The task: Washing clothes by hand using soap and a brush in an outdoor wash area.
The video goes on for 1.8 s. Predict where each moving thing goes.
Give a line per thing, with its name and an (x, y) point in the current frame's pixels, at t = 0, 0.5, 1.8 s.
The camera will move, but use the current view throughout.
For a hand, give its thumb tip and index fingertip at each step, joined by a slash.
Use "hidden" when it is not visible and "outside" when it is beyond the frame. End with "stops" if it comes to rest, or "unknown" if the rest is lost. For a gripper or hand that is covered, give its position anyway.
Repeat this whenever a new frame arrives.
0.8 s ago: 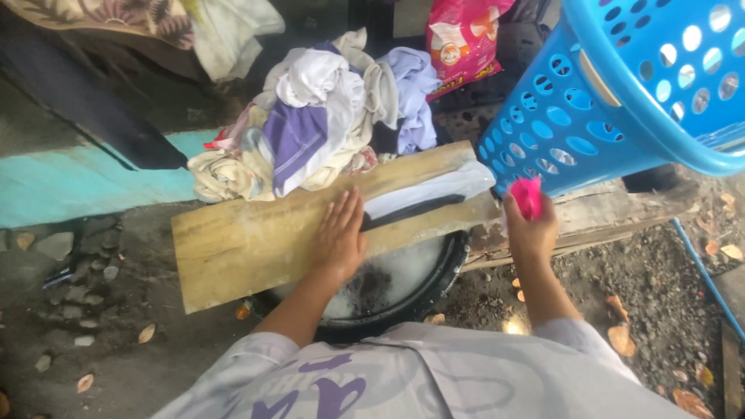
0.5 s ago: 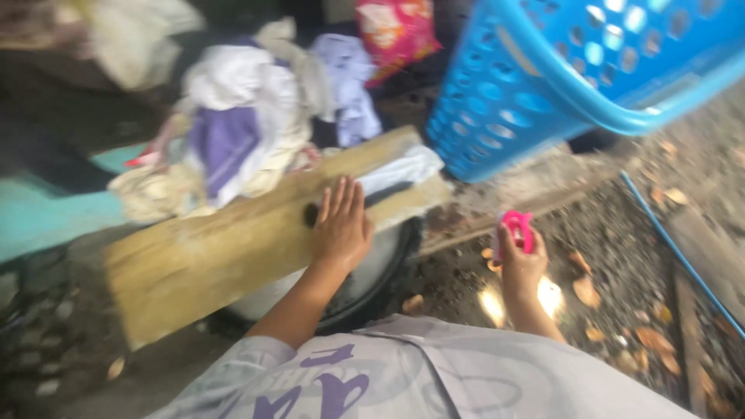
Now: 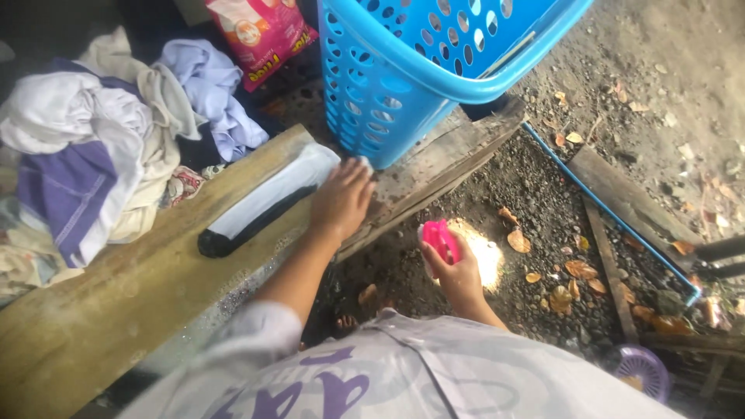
pink scrub brush: (439, 242) (352, 259) (275, 217)
white and black sock: (268, 200) (298, 203) (229, 241)
left hand: (380, 189)/(374, 169) (270, 235)/(222, 231) (227, 257)/(217, 228)
right hand: (423, 247)/(439, 229) (346, 281)/(347, 240) (256, 247)/(276, 215)

